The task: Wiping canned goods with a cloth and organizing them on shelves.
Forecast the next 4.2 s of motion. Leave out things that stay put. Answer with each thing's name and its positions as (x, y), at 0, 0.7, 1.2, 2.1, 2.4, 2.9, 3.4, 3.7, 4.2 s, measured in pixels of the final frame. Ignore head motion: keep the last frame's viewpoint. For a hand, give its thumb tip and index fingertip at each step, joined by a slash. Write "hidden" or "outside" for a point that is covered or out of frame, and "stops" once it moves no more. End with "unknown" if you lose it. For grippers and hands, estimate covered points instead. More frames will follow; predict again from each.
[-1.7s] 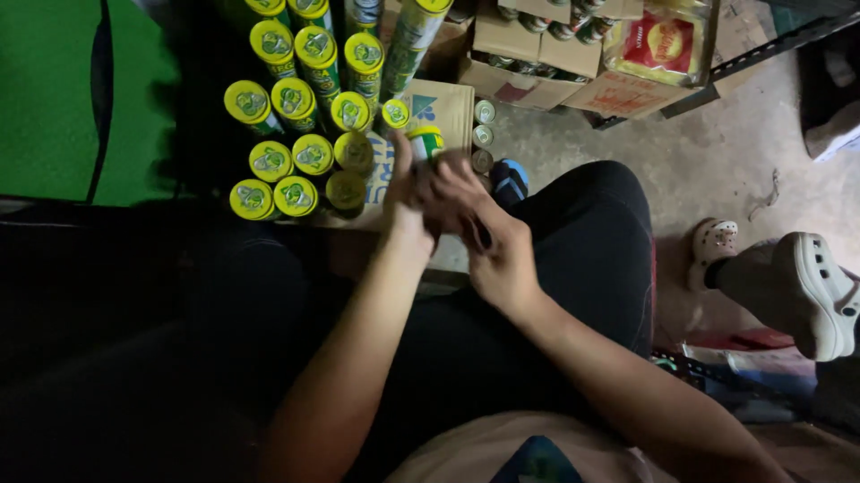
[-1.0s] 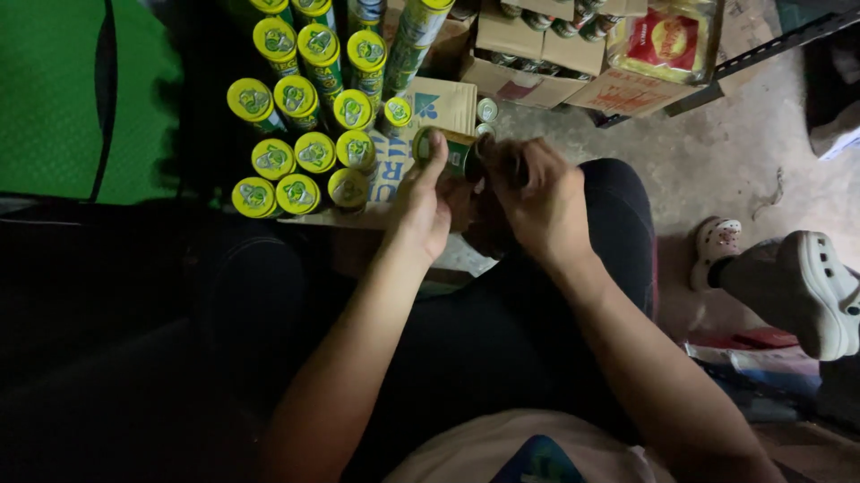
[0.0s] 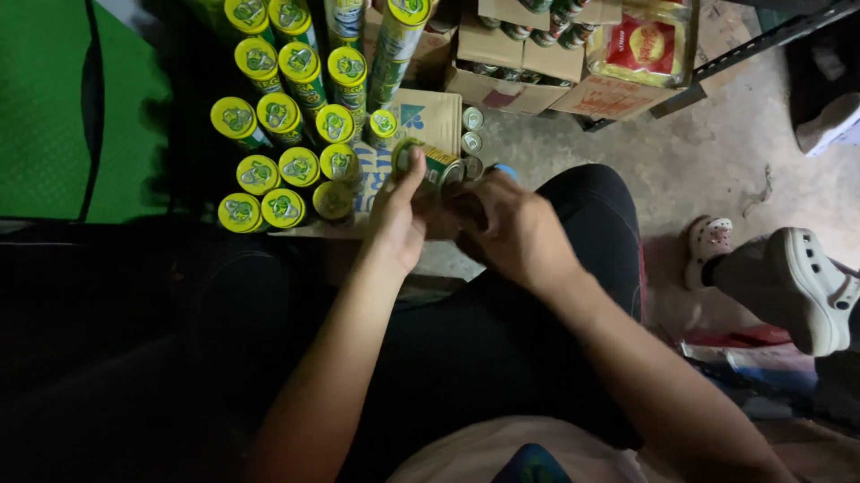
brown cloth: (473, 215) (480, 219) (490, 206) (522, 189) (497, 207) (494, 201) (506, 190) (582, 118) hidden
green and yellow sardine can: (430, 165) (453, 177) (452, 186) (448, 163) (434, 154) (458, 165) (468, 147) (552, 28) hidden
left hand: (416, 154)/(439, 159) (451, 197)/(454, 141) (455, 199)/(457, 147) (475, 180)/(439, 134) (469, 165)/(420, 130) (444, 179)/(439, 145) (458, 174)/(442, 131) (515, 84)/(503, 1) unknown
right hand: (466, 222)/(467, 190) (471, 213)/(461, 179) (474, 194)/(472, 166) (534, 160)/(526, 136) (496, 182)/(493, 167) (481, 170)/(479, 164) (486, 174)/(493, 157) (567, 90)/(583, 64) unknown

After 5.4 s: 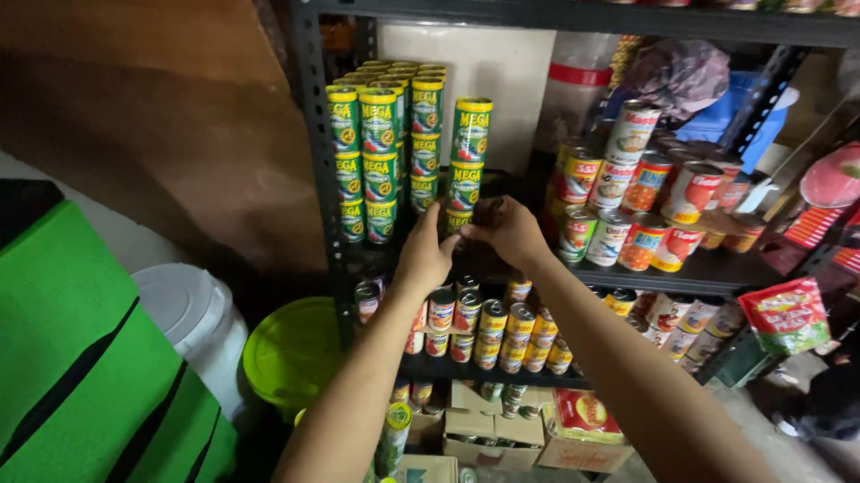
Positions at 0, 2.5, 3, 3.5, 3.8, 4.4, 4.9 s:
brown cloth: (484, 225) outside outside outside outside outside outside
green and yellow sardine can: (399, 454) (399, 454) (399, 454) (399, 454) (399, 454) outside outside
right hand: (463, 227)/(471, 207) (503, 482)/outside outside (478, 481)/outside (522, 457)/(517, 469) (498, 457)/(493, 468) outside/(483, 473)

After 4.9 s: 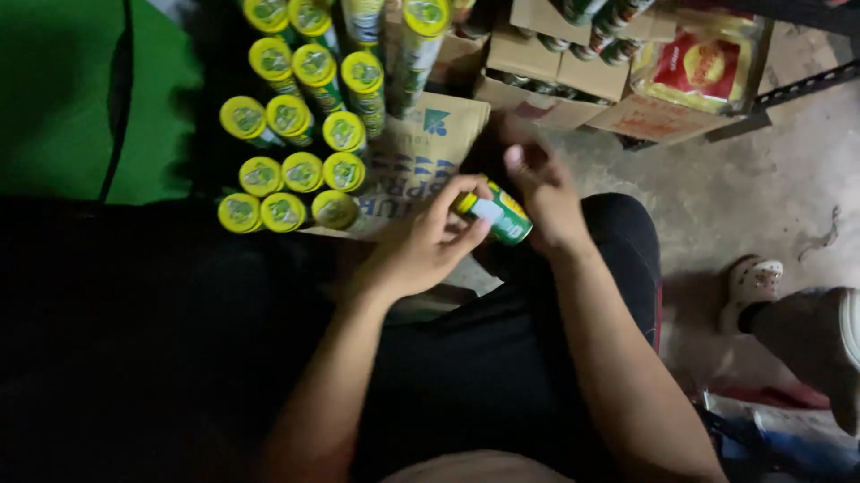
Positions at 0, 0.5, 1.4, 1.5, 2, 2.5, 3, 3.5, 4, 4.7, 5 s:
brown cloth: (508, 154) (436, 193) (413, 203) (414, 201) (420, 192) (450, 241) (482, 226) (489, 208) (476, 200) (491, 217) (498, 226)
green and yellow sardine can: (494, 213) (422, 176) (384, 186) (380, 173) (375, 171) (343, 173) (315, 182) (323, 186) (354, 175) (347, 180) (295, 172)
left hand: (490, 229)/(485, 199) (422, 163)/(450, 153) (418, 167)/(455, 160) (418, 169)/(454, 159) (416, 168)/(450, 157) (400, 153)/(449, 158) (427, 161)/(461, 146) (434, 162)/(461, 151) (434, 169)/(452, 159) (436, 164)/(458, 152) (448, 171)/(430, 134)
right hand: (514, 152)/(505, 135) (429, 251)/(418, 202) (402, 259)/(395, 204) (407, 251)/(391, 203) (424, 236)/(413, 187) (474, 240)/(473, 201) (464, 219)/(486, 210) (477, 187)/(499, 161) (465, 192)/(481, 168) (476, 201)/(497, 177) (493, 207)/(515, 174)

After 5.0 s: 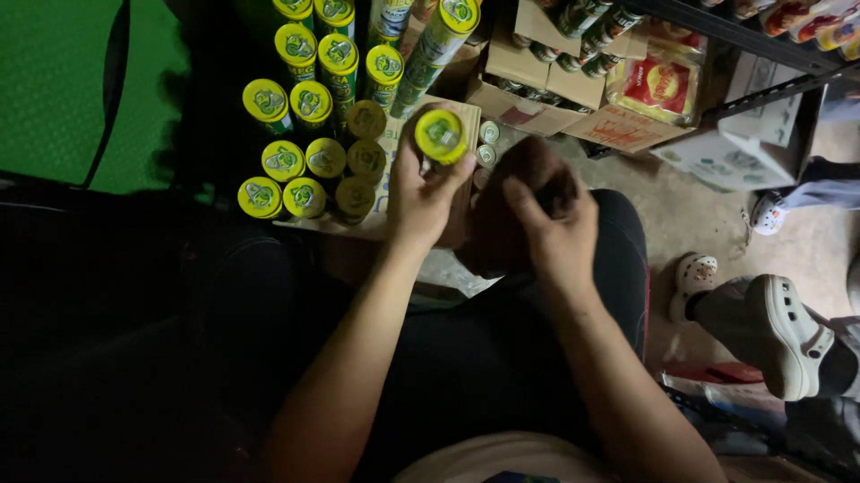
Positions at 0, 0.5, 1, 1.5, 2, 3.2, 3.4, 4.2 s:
brown cloth: (513, 204) (498, 197) (503, 184) (498, 202) (495, 202) (492, 206) (488, 207) (480, 213)
green and yellow sardine can: (441, 138) (469, 160) (463, 172) (456, 168) (449, 158) (460, 163) (452, 166) (436, 192)
left hand: (465, 150)/(442, 112) (462, 174)/(472, 125) (455, 194)/(468, 138) (451, 190)/(460, 135) (463, 172)/(426, 127) (435, 166)/(432, 141) (425, 168)/(425, 148) (401, 158)/(427, 162)
right hand: (509, 185)/(527, 152) (483, 199)/(496, 176) (497, 167)/(514, 138) (491, 190)/(504, 170) (501, 181)/(493, 156) (482, 170)/(472, 152) (479, 170)/(473, 154) (452, 198)/(450, 174)

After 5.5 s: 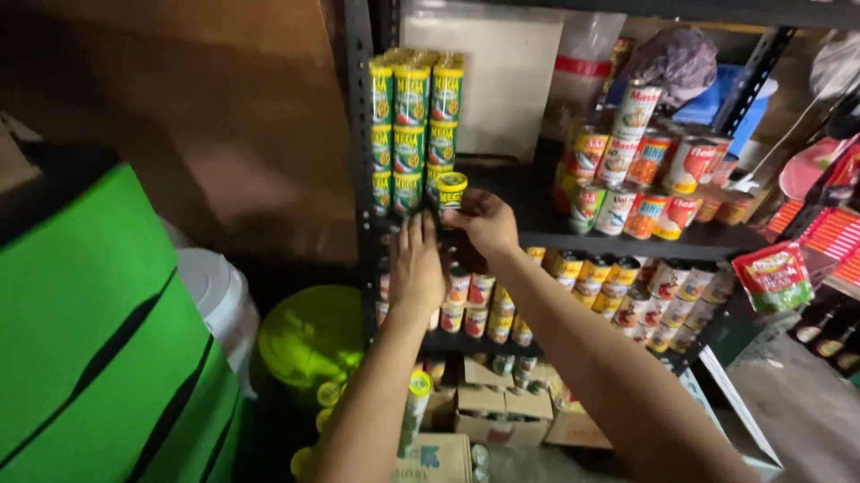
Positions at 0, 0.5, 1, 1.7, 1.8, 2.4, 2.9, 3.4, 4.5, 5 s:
brown cloth: (470, 221) (462, 230) (461, 228) (462, 480) (462, 482) (446, 479) (406, 468) (418, 468) (426, 447) (425, 467)
green and yellow sardine can: (451, 196) (440, 195) (434, 183) hidden hidden hidden hidden hidden hidden hidden
green and yellow sardine can: hidden hidden hidden (370, 406) (369, 410) (398, 426) outside (422, 468) (431, 457) (424, 467)
left hand: (449, 257)/(425, 215) (444, 271)/(421, 221) (421, 276)/(411, 227) (388, 431)/(375, 404) (385, 423)/(363, 398) (414, 439)/(396, 424) outside (420, 473)/(441, 459) (417, 466)/(441, 459) (409, 458)/(443, 460)
right hand: (448, 215)/(456, 205) (436, 214)/(443, 204) (441, 215)/(454, 212) (465, 439)/(453, 447) (463, 442)/(449, 454) (452, 454)/(443, 443) outside/(404, 475) outside/(420, 464) (426, 471)/(422, 444) outside/(425, 463)

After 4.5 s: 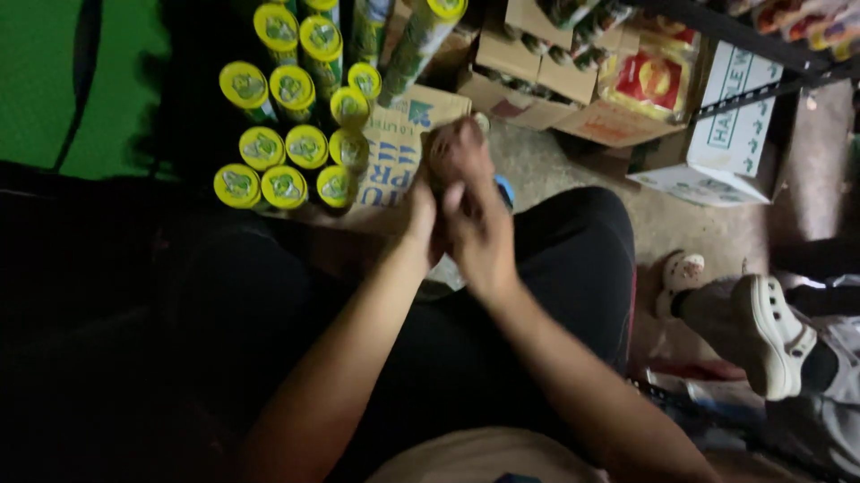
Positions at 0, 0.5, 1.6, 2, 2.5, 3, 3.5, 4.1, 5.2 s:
brown cloth: (457, 161) (448, 189) (487, 197) (495, 194) (485, 206) (520, 210) (506, 203) (504, 207) (494, 221)
green and yellow sardine can: (450, 161) (436, 170) (431, 167) (439, 166) (436, 162) (449, 155) (473, 164) (467, 176) (451, 173)
left hand: (422, 160)/(455, 157) (414, 146)/(457, 157) (432, 181)/(453, 181) (442, 165)/(471, 167) (435, 163)/(460, 159) (473, 169)/(447, 128) (463, 180)/(476, 135) (457, 193)/(472, 145) (477, 180)/(435, 155)
right hand: (448, 196)/(451, 155) (451, 220)/(448, 182) (464, 184)/(477, 159) (479, 182)/(499, 176) (485, 192)/(489, 168) (514, 189)/(532, 168) (489, 195)/(503, 170) (497, 190)/(511, 174) (495, 185)/(506, 165)

